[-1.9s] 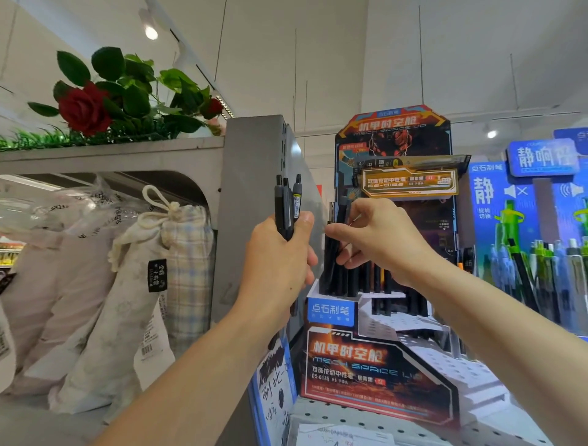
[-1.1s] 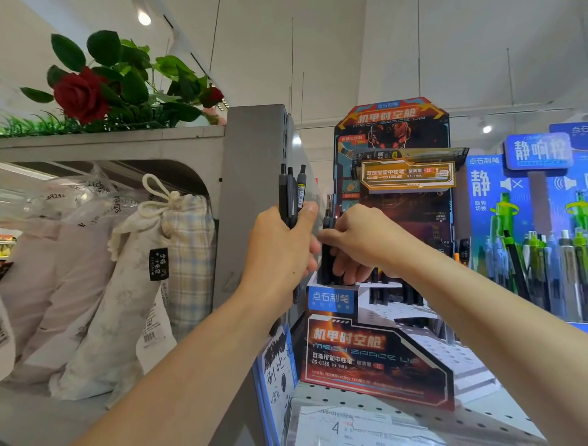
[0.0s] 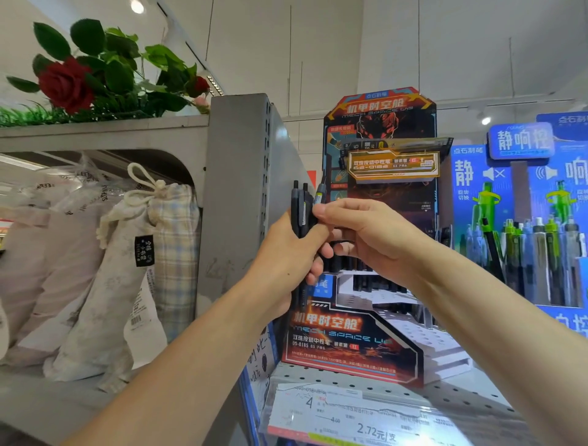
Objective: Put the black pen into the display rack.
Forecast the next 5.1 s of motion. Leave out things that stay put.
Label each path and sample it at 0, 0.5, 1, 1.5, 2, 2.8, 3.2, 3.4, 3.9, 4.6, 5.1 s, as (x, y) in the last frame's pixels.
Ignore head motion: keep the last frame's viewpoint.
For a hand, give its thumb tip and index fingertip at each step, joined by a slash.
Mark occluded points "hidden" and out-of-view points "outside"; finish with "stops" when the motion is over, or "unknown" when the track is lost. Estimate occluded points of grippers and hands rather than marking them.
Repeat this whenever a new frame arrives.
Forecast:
black pen: (311, 225) (347, 211) (337, 221) (327, 234) (324, 241) hidden hidden hidden hidden hidden hidden
black pen: hidden hidden hidden hidden hidden (342, 220) (343, 219) (342, 222) (334, 237) hidden hidden
black pen: hidden hidden hidden hidden hidden hidden hidden hidden hidden (298, 245) (325, 215)
black pen: (297, 239) (283, 230) (282, 223) (291, 218) (290, 217) (296, 220) (287, 217) (287, 216) (286, 217) (288, 211) (270, 214)
left hand: (327, 216)/(330, 216) (308, 200)/(299, 212) (300, 200)/(297, 199) (306, 188)/(320, 209) (305, 186)/(312, 185) (315, 195)/(322, 197) (303, 194)/(314, 206) (304, 193)/(315, 199) (302, 193)/(313, 196) (305, 183)/(326, 183) (288, 184)/(295, 205)
right hand: (314, 210)/(313, 216) (353, 187)/(354, 184) (337, 199)/(342, 195) (318, 217)/(325, 224) (317, 215)/(331, 232) (349, 193)/(337, 201) (349, 201)/(344, 200) (348, 208)/(341, 208) (335, 228)/(336, 238) (301, 241)/(299, 247) (325, 202)/(329, 205)

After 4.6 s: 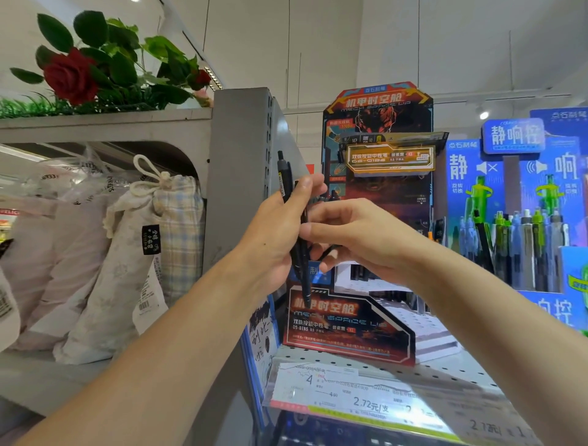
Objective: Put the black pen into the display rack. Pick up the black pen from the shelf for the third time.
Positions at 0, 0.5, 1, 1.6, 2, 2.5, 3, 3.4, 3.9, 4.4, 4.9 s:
black pen: (300, 235) (325, 206) (313, 215) (312, 229) hidden hidden hidden hidden hidden hidden hidden
black pen: (289, 202) (273, 205) (280, 209) (299, 219) (315, 221) (333, 207) (330, 211) (326, 227) (328, 228) (330, 229) hidden
left hand: (307, 175)/(327, 175) (290, 176)/(296, 196) (282, 190)/(296, 194) (297, 189)/(300, 180) (309, 190)/(309, 181) (316, 234)/(319, 239) (359, 340)/(353, 342) (358, 383)/(364, 362) (353, 379)/(361, 363) (352, 374)/(362, 360) (411, 325)/(412, 329)
right hand: (302, 231)/(300, 236) (325, 194)/(329, 197) (312, 204)/(318, 209) (303, 229)/(311, 241) (316, 209)/(312, 209) (336, 191)/(338, 193) (330, 199)/(334, 196) (316, 221)/(322, 224) (316, 222)/(320, 232) (317, 227)/(325, 239) (388, 233)/(392, 244)

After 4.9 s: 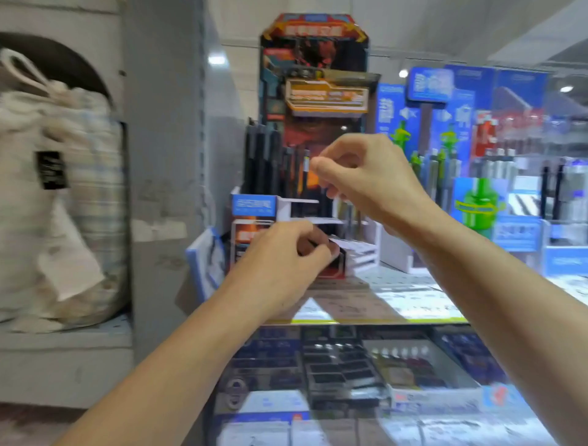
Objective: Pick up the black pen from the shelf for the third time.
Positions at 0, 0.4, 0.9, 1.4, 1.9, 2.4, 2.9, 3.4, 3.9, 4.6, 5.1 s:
left hand: (341, 241)/(341, 245) outside outside outside outside outside outside outside outside outside outside
right hand: (325, 161)/(327, 172) outside outside outside outside outside outside outside outside outside outside

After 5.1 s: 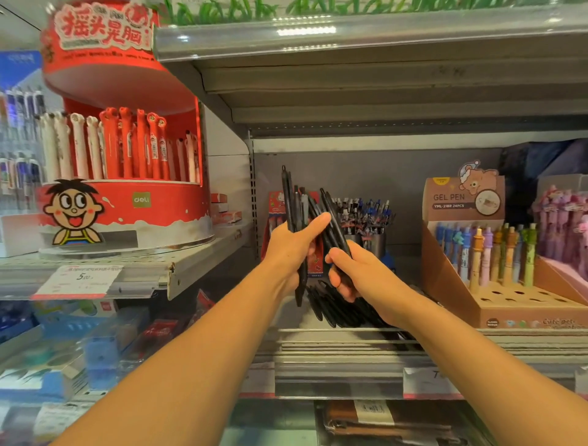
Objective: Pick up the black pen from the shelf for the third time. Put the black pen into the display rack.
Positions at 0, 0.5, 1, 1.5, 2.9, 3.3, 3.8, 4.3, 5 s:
bunch of black pens: (297, 232) (198, 216) outside hidden outside outside outside outside outside
black pen: (338, 237) (246, 224) outside outside outside outside outside outside outside
left hand: (328, 218)/(323, 226) (233, 201)/(239, 217) outside outside outside outside outside outside outside
right hand: (330, 248)/(325, 263) (214, 238)/(201, 260) outside outside outside outside outside outside outside

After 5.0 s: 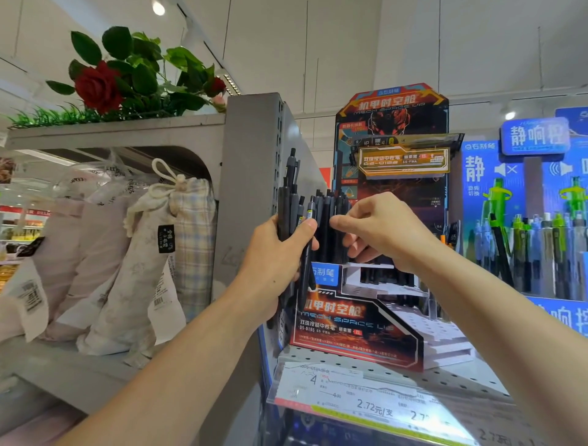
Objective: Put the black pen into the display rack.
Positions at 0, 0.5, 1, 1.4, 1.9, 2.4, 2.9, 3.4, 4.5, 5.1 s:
bunch of black pens: (288, 230) (285, 228) (304, 225) (317, 224) (300, 200) (294, 196) (325, 194) (332, 199) (334, 190) (334, 187)
black pen: (306, 248) (305, 249) (327, 255) (366, 232) (376, 211) (350, 255) (379, 231) (382, 238) (373, 245) (371, 248)
left hand: (311, 216)/(313, 230) (309, 214)/(310, 226) (334, 217)/(337, 238) (343, 217)/(347, 229) (317, 193)/(319, 213) (314, 189)/(316, 205) (345, 188)/(347, 197) (352, 193)/(355, 202) (354, 184)/(355, 194) (354, 180)/(356, 194)
right hand: (330, 216)/(341, 231) (329, 218)/(345, 231) (336, 211)/(330, 225) (376, 188)/(370, 198) (384, 168)/(381, 175) (332, 206)/(342, 222) (376, 193)/(381, 198) (381, 214)/(386, 200) (373, 227)/(376, 210) (370, 232)/(371, 214)

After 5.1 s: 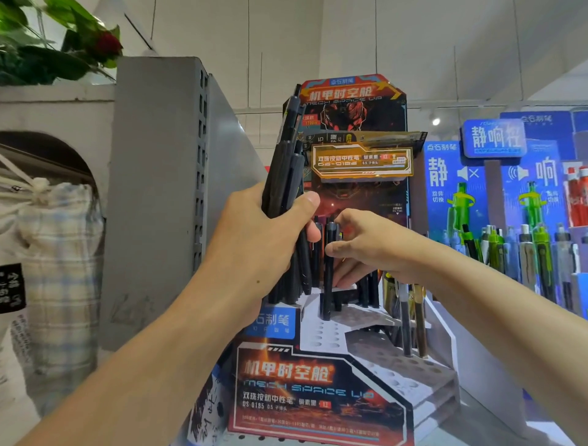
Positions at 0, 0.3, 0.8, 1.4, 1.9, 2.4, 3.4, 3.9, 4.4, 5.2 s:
bunch of black pens: (283, 198) (284, 198) (300, 194) (313, 184) (320, 190) (327, 200) (331, 227) (319, 217) (316, 206) (314, 212)
black pen: (329, 267) (329, 267) (345, 262) (337, 274) (337, 276) (337, 279) hidden hidden hidden hidden
black pen: hidden hidden hidden hidden hidden hidden (354, 264) (365, 228) (352, 258) (349, 270)
left hand: (310, 188)/(313, 206) (311, 189)/(314, 203) (329, 187)/(331, 206) (342, 181)/(344, 197) (350, 187)/(350, 198) (357, 195)/(354, 203) (366, 214)/(353, 203) (357, 200)/(348, 204) (343, 184)/(346, 190) (339, 200)/(343, 207)
right hand: (328, 247)/(328, 225) (327, 245)/(329, 223) (341, 241)/(340, 218) (337, 269)/(336, 247) (339, 266)/(342, 266) (335, 260)/(337, 271) (351, 213)/(351, 238) (364, 207)/(364, 217) (350, 239)/(356, 240) (353, 257)/(356, 265)

